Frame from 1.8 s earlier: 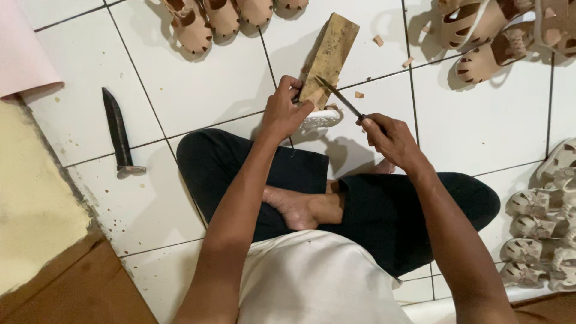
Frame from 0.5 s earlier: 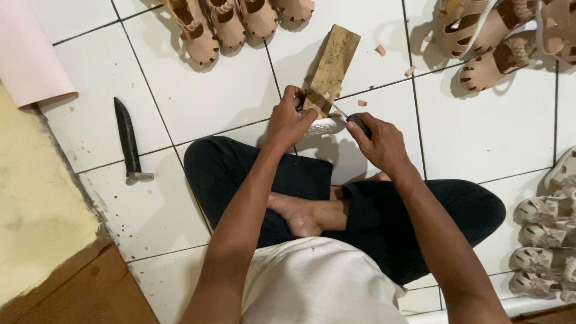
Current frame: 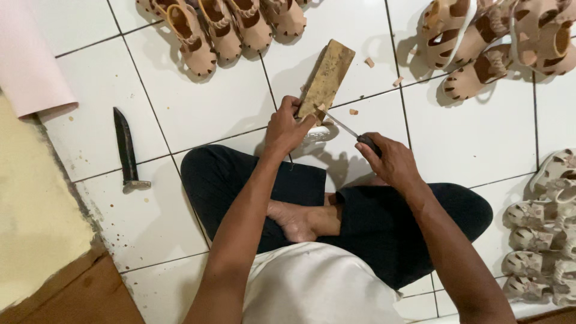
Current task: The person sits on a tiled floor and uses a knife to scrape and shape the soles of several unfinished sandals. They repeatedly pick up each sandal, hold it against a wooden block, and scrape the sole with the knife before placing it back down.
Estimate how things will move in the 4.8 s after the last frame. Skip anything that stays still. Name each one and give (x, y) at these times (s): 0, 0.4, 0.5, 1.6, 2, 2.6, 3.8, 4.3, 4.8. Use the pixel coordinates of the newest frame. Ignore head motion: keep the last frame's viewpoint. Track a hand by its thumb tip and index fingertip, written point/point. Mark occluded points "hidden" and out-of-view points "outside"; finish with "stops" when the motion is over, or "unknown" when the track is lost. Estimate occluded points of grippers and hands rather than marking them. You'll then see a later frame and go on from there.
black-handled knife: (352, 133) (365, 134) (360, 137) (463, 110) (390, 122) (374, 116) (428, 89) (372, 137) (425, 107)
tan sandal with white sole: (314, 132) (305, 149) (307, 156) (424, 66) (452, 36) stops
tan sandal with white sole: (285, 16) (285, 16) (285, 16) (285, 16) (285, 16) outside (338, 123) (345, 166) (336, 226)
left hand: (313, 116)/(298, 104) (307, 136)/(300, 135) (307, 143)/(302, 141) (333, 175)/(329, 149) (308, 132)/(304, 116) (284, 14)/outside (300, 122)/(303, 118) (298, 131)/(316, 111) (313, 152)/(316, 115)
right hand: (357, 144)/(364, 137) (368, 150)/(363, 154) (364, 150)/(356, 155) (453, 109)/(430, 105) (374, 134)/(370, 143) (364, 137)/(367, 142) (386, 116)/(405, 95) (356, 160)/(350, 157) (367, 160)/(381, 158)

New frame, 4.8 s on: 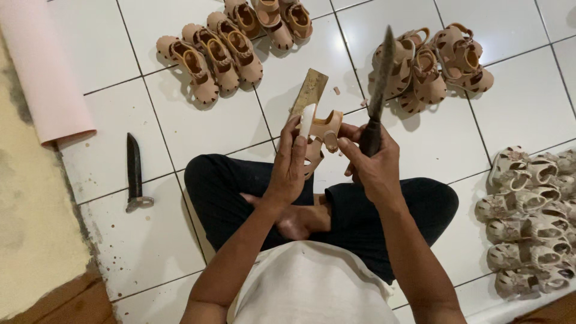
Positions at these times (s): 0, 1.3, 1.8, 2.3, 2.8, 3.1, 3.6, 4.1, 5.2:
black-handled knife: (377, 95) (378, 100) (371, 101) (339, 100) (290, 100) (321, 110) (319, 95) (324, 125) (318, 139)
wooden block: (310, 95) (310, 95) (310, 95) (310, 95) (310, 95) (306, 98) (301, 95) (299, 90) (299, 90)
tan sandal with white sole: (317, 140) (327, 134) (325, 136) (271, 140) (272, 138) (270, 134) (288, 131) stops
left hand: (300, 137)/(300, 116) (327, 150)/(320, 146) (322, 150)/(318, 148) (270, 143)/(268, 143) (275, 141)/(272, 142) (266, 135)/(264, 136) (294, 125)/(292, 126) (297, 120)/(287, 113) (296, 122)/(286, 114)
right hand: (342, 141)/(354, 140) (336, 142)/(353, 140) (332, 140)/(349, 140) (318, 127)/(328, 124) (281, 135)/(290, 127) (306, 121)/(318, 116) (306, 118)/(314, 118) (330, 137)/(327, 139) (327, 152)/(331, 146)

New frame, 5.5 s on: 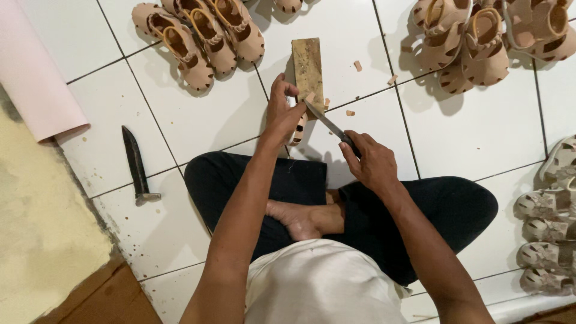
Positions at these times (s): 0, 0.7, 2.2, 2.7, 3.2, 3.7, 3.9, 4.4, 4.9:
black-handled knife: (333, 129) (333, 128) (336, 122) (336, 121) (331, 114) (328, 109) (334, 114) (332, 109) (326, 101)
right hand: (342, 144)/(347, 133) (342, 146)/(349, 132) (346, 141)/(354, 125) (345, 139)/(353, 122) (343, 133)/(350, 116) (340, 130)/(348, 111) (344, 133)/(351, 114) (342, 128)/(350, 110) (339, 114)/(343, 102)

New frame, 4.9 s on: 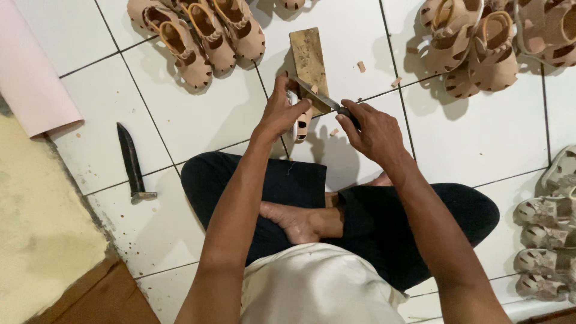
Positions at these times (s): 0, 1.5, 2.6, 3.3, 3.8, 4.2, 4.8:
black-handled knife: (328, 103) (420, 130) (411, 118) (353, 119) (384, 116) (384, 127) (396, 116)
tan sandal with white sole: (301, 119) (371, 108) (531, 76) stops
tan sandal with white sole: (212, 39) (212, 39) (205, 30) (283, 179) (315, 191) (325, 192) (343, 172)
left hand: (310, 101)/(296, 83) (311, 153)/(318, 128) (227, 41)/(212, 14) (267, 163)/(270, 159) (311, 193)/(289, 145) (322, 209)/(310, 162) (341, 175)/(335, 162)
right hand: (340, 116)/(345, 103) (384, 142)/(394, 138) (393, 139)/(395, 138) (331, 168)/(340, 155) (341, 177)/(357, 167) (351, 176)/(369, 169) (354, 167)/(372, 162)

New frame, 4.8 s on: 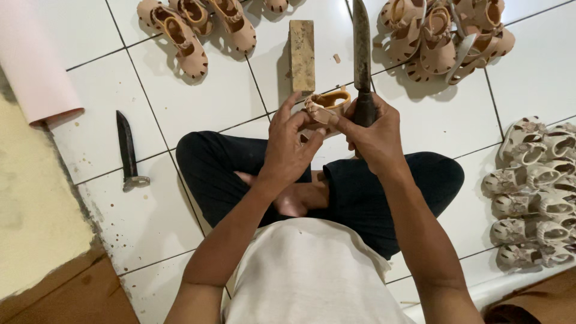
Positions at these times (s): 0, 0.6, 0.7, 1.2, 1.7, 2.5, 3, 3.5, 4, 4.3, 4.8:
black-handled knife: (362, 67) (355, 71) (353, 74) (330, 105) (331, 79) (333, 107) (333, 109) (329, 109) (328, 109) (329, 107) (327, 104)
tan sandal with white sole: (322, 113) (323, 115) (323, 115) (317, 127) (308, 101) (303, 97) stops
left hand: (322, 133)/(317, 124) (321, 132)/(316, 125) (320, 132)/(317, 125) (310, 131)/(308, 131) (303, 92)/(298, 90) (303, 92)/(285, 87) (301, 94)/(286, 89) stops
right hand: (332, 117)/(347, 113) (328, 120)/(341, 118) (328, 122)/(340, 118) (322, 143)/(329, 116) (313, 101)/(327, 110) (343, 116)/(343, 115) (342, 116)/(343, 117) (339, 124)/(346, 111) (339, 123)/(344, 109) stops

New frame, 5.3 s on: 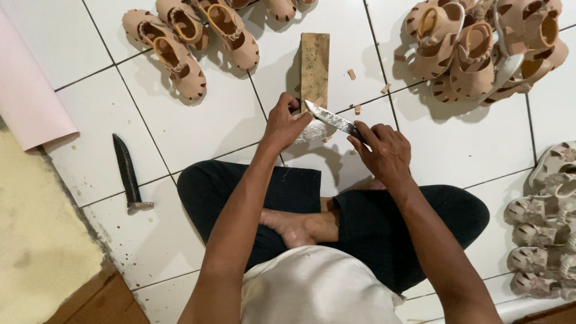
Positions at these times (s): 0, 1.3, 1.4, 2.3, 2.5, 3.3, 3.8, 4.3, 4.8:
black-handled knife: (338, 122) (346, 127) (342, 121) (352, 119) (360, 121) (379, 136) (398, 143) (408, 117) (345, 137)
tan sandal with white sole: (311, 131) (312, 129) (313, 128) (316, 129) (316, 125) (318, 176) (346, 152) (513, 25) (513, 25)
left hand: (310, 116)/(296, 108) (312, 114)/(298, 106) (311, 114)/(298, 106) (311, 113)/(296, 106) (311, 112)/(297, 107) (327, 200)/(315, 162) (333, 195)/(315, 149) (304, 168)/(296, 145) (232, 93)/(199, 67)
right hand: (352, 140)/(358, 125) (356, 143)/(364, 128) (351, 138)/(359, 123) (359, 129)/(364, 119) (373, 133)/(373, 127) (345, 170)/(353, 168) (380, 143)/(374, 143) (389, 129)/(387, 133) (341, 162)/(342, 167)

